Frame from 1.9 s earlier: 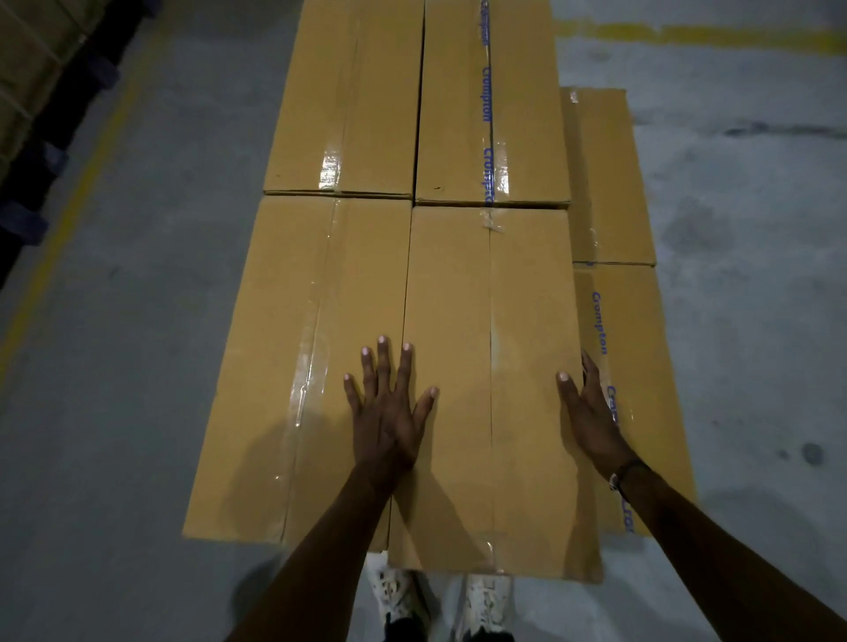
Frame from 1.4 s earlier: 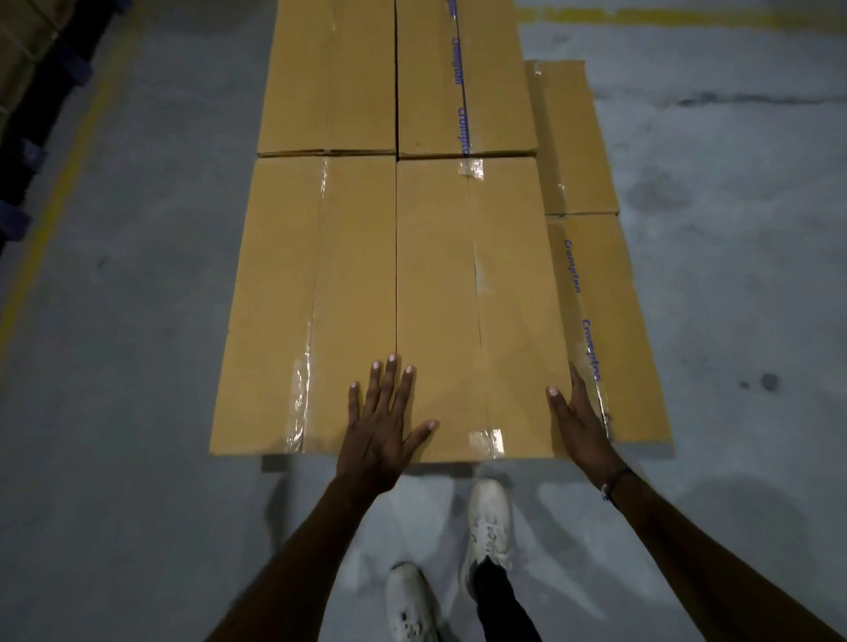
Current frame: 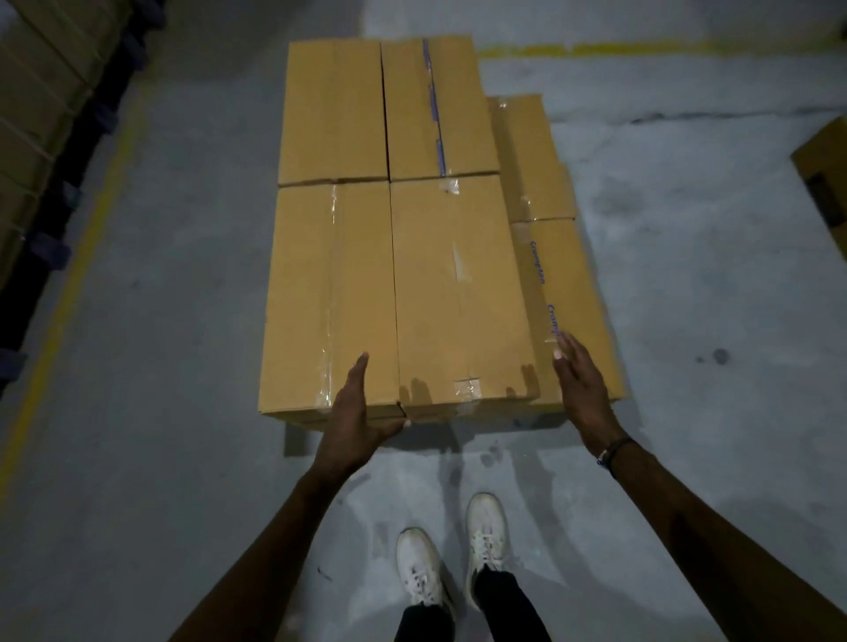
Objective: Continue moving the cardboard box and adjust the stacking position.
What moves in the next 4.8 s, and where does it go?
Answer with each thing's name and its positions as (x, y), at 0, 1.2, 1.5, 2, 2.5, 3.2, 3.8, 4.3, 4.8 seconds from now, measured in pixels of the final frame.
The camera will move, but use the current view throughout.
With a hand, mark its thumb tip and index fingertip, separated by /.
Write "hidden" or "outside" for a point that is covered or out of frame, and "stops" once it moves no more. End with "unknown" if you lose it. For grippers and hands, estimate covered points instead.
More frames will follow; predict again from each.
brown cardboard box with dark taped seam: (826, 183) (826, 183) (826, 183) (826, 183) (826, 183) (826, 183) (826, 183) (826, 183) (845, 198)

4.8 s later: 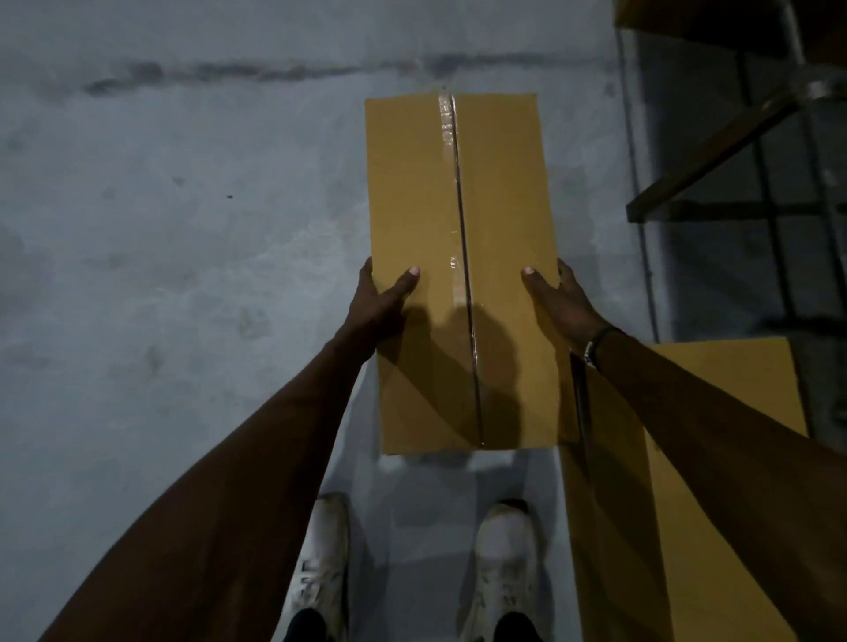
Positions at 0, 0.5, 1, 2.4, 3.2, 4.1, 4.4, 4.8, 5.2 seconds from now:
brown cardboard box with dark taped seam: (464, 269) (472, 227) hidden hidden hidden hidden hidden hidden hidden
left hand: (423, 268)/(380, 258) (407, 229)/(353, 203) unknown
right hand: (529, 266)/(550, 256) (558, 214)/(573, 194) unknown

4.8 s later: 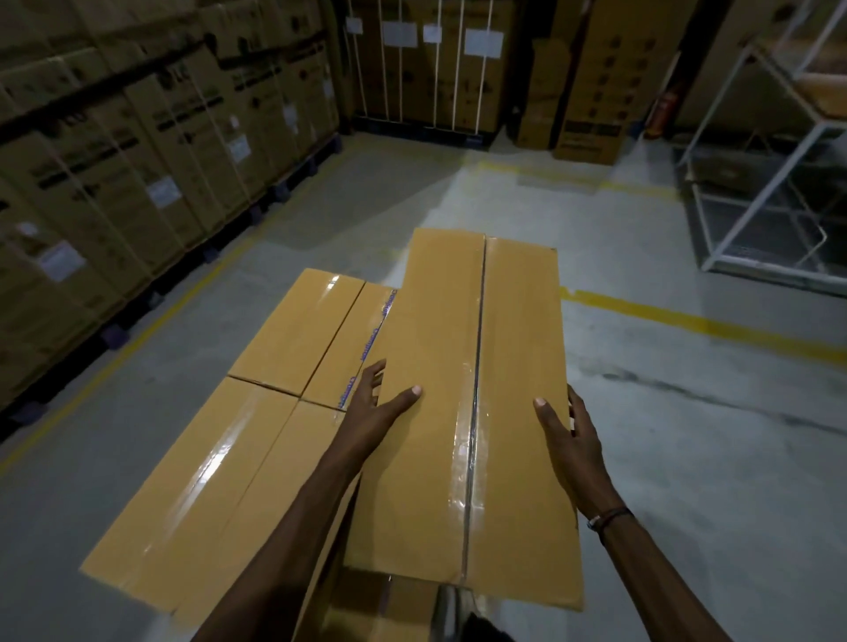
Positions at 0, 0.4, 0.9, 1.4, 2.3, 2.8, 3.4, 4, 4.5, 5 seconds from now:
brown cardboard box with dark taped seam: (474, 404) (477, 358) (456, 377) (445, 388) (443, 385) (440, 382) (442, 371) stops
left hand: (418, 387)/(388, 357) (437, 340)/(416, 324) (424, 361)/(409, 350) (415, 376)/(402, 362) (409, 383)/(404, 365) (399, 424)/(394, 398) (397, 435)/(391, 396) (395, 423)/(394, 397) (395, 408)/(388, 397) (381, 377)/(380, 366)
right hand: (544, 398)/(555, 381) (529, 348)/(542, 345) (492, 372)/(505, 367) (475, 385)/(487, 381) (471, 386)/(483, 382) (459, 430)/(477, 421) (465, 417)/(478, 409) (463, 411)/(480, 405) (477, 405)/(487, 393) (524, 391)/(524, 377)

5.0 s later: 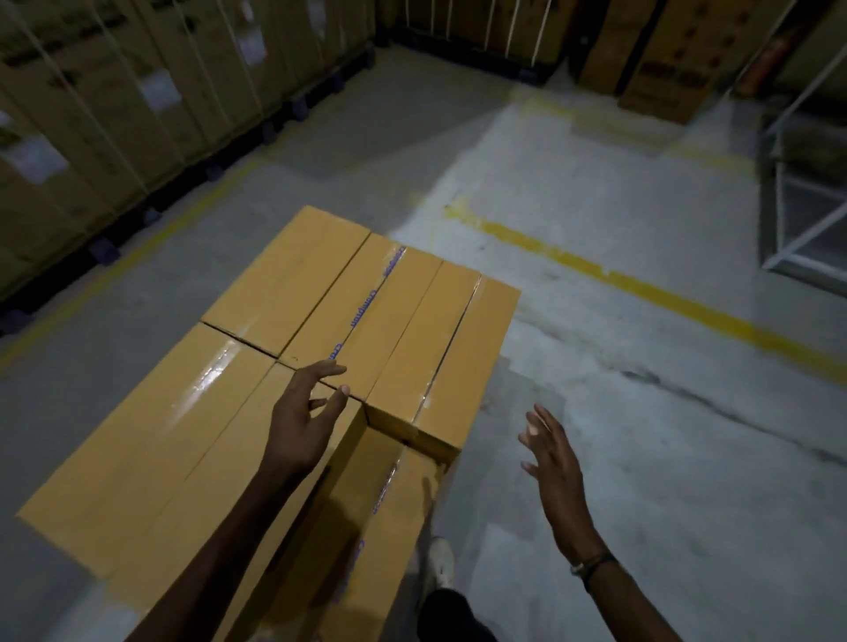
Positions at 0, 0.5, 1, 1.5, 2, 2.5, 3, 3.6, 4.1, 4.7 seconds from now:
left hand: (343, 387)/(344, 370) (328, 597)/(330, 566) outside unknown
right hand: (532, 431)/(535, 406) outside/(665, 630) unknown

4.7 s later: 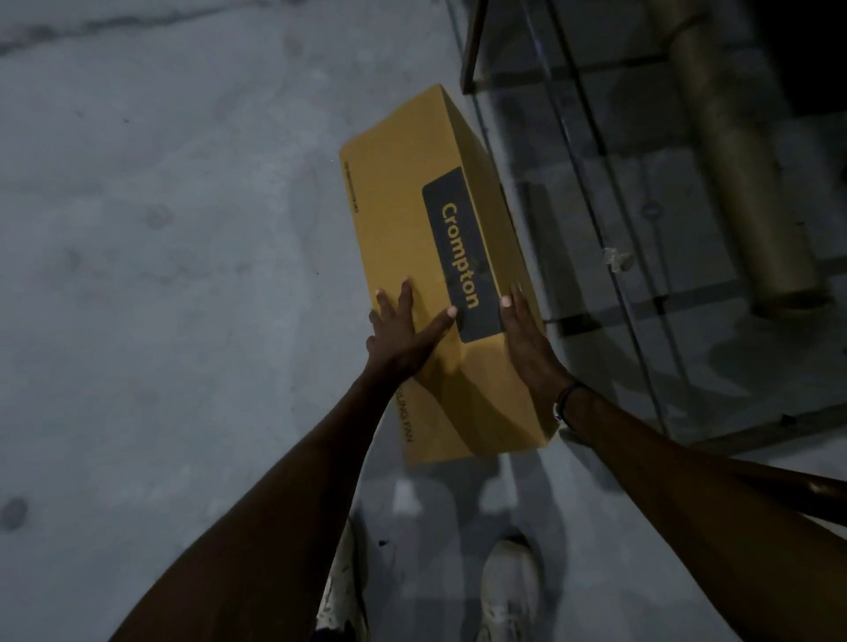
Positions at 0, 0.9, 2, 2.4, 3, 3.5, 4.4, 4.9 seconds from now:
brown Crompton cardboard box: (443, 278) (427, 289) (344, 289) outside hidden hidden hidden hidden
left hand: (455, 311)/(402, 280) (405, 291)/(347, 287) (127, 278)/(115, 238) unknown
right hand: (500, 297)/(511, 282) (477, 287)/(507, 282) (353, 228)/(411, 220) unknown

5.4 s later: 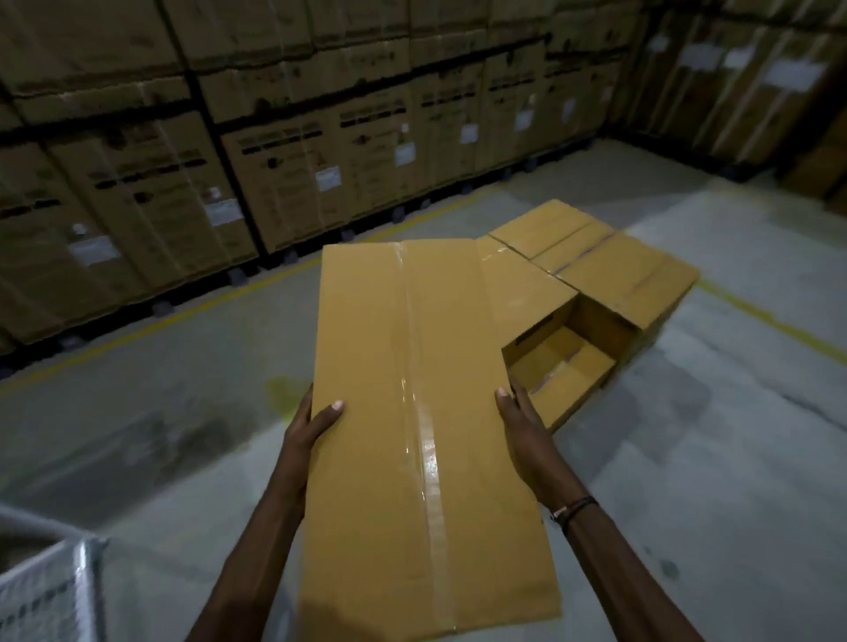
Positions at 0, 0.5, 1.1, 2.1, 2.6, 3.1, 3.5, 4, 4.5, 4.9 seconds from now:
brown Crompton cardboard box: (421, 426) (504, 348) (574, 303) (584, 317) (574, 333) (567, 344) (566, 347) (564, 347) (563, 338) (561, 338)
left hand: (342, 404)/(336, 380) (457, 302)/(459, 295) (548, 261)/(544, 257) (558, 292)/(554, 288) (548, 315)/(547, 311) (545, 324)/(541, 318) (541, 329)/(539, 320) (535, 335)/(538, 324) (500, 353)/(508, 342) (488, 363)/(507, 343)
right hand: (500, 389)/(504, 369) (579, 337)/(592, 337) (636, 306)/(652, 318) (618, 325)/(628, 332) (605, 344)/(615, 347) (597, 360)/(607, 363) (595, 362)/(606, 369) (588, 360)/(605, 365) (554, 382)/(580, 386) (551, 385)/(578, 389)

